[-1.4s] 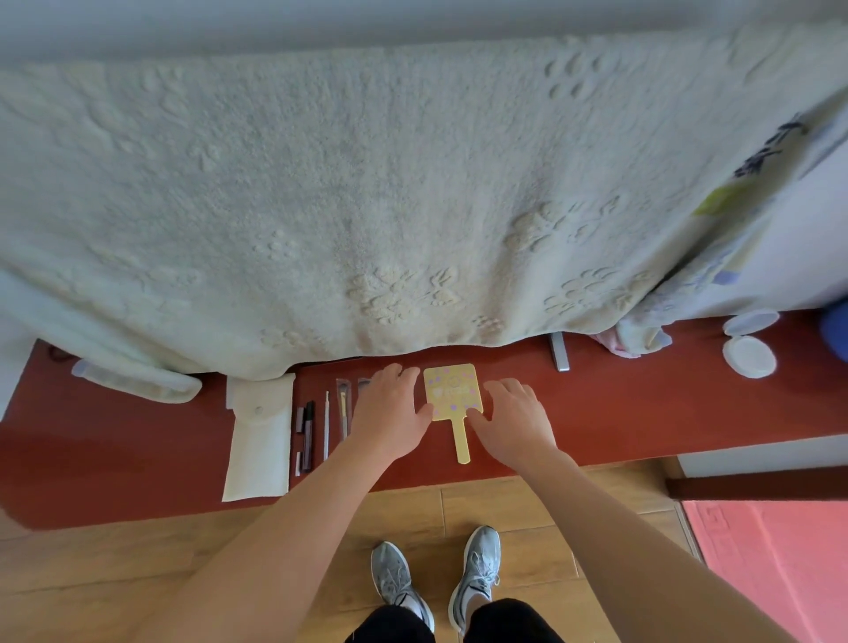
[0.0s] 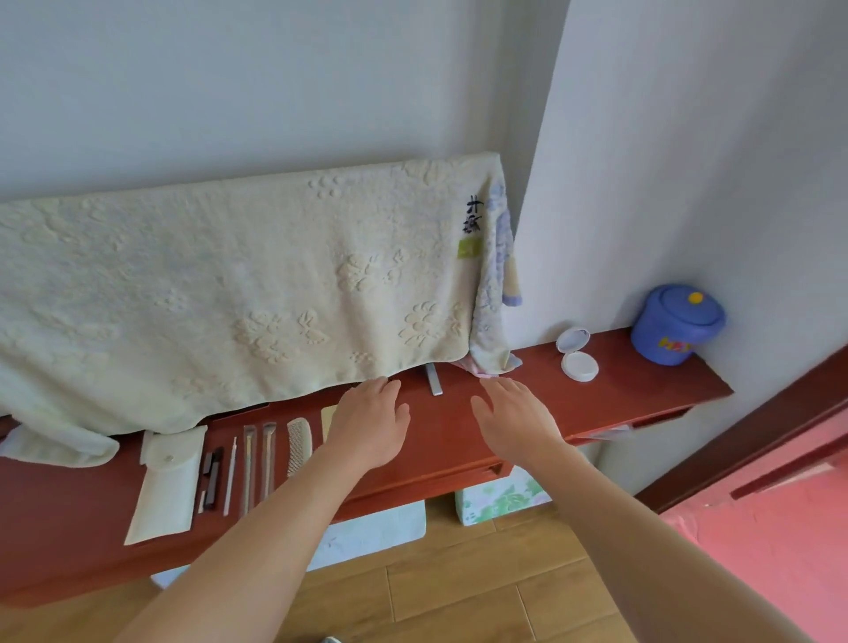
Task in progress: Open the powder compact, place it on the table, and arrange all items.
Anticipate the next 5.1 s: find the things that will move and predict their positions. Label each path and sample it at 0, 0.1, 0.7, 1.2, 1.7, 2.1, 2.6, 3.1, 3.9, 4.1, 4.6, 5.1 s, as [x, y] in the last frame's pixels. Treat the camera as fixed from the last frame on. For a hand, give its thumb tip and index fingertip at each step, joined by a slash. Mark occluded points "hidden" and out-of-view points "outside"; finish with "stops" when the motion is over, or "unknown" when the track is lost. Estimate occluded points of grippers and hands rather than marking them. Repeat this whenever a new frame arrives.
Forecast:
white round powder compact: [578, 358] [578, 358] [578, 358] [578, 358] [578, 358] [578, 358] [572, 361] [572, 361] [530, 365] [510, 373] [449, 392] [415, 402]
left hand: [405, 399]/[396, 378] [423, 399]/[413, 379] [498, 366]/[492, 359] [540, 350]/[530, 346] [568, 359]/[544, 343] [570, 403]/[539, 371] [564, 402]/[538, 370] [565, 404]/[537, 372] [495, 409]/[471, 379] [470, 418]/[445, 388] [412, 445]/[393, 417] [404, 451]/[388, 428]
right hand: [479, 392]/[483, 389] [500, 393]/[501, 380] [571, 367]/[573, 366] [606, 347]/[602, 349] [607, 346]/[606, 332] [581, 378]/[588, 351] [571, 382]/[580, 358] [572, 380]/[579, 357] [528, 388]/[537, 359] [507, 396]/[518, 366] [444, 418]/[456, 384] [410, 427]/[424, 394]

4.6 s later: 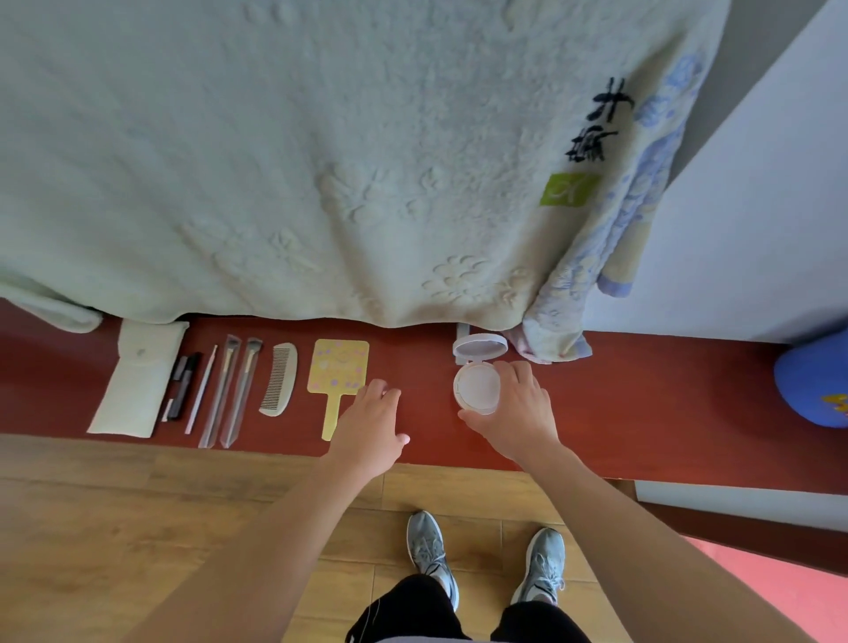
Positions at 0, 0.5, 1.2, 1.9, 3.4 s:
white round powder compact: [478, 375] [432, 372] [415, 372] stops
left hand: [411, 428]/[399, 382] [400, 429]/[390, 392] stops
right hand: [460, 411]/[492, 367] [415, 405]/[447, 363] [398, 405]/[432, 366] [396, 410]/[433, 367] [403, 411]/[427, 366]

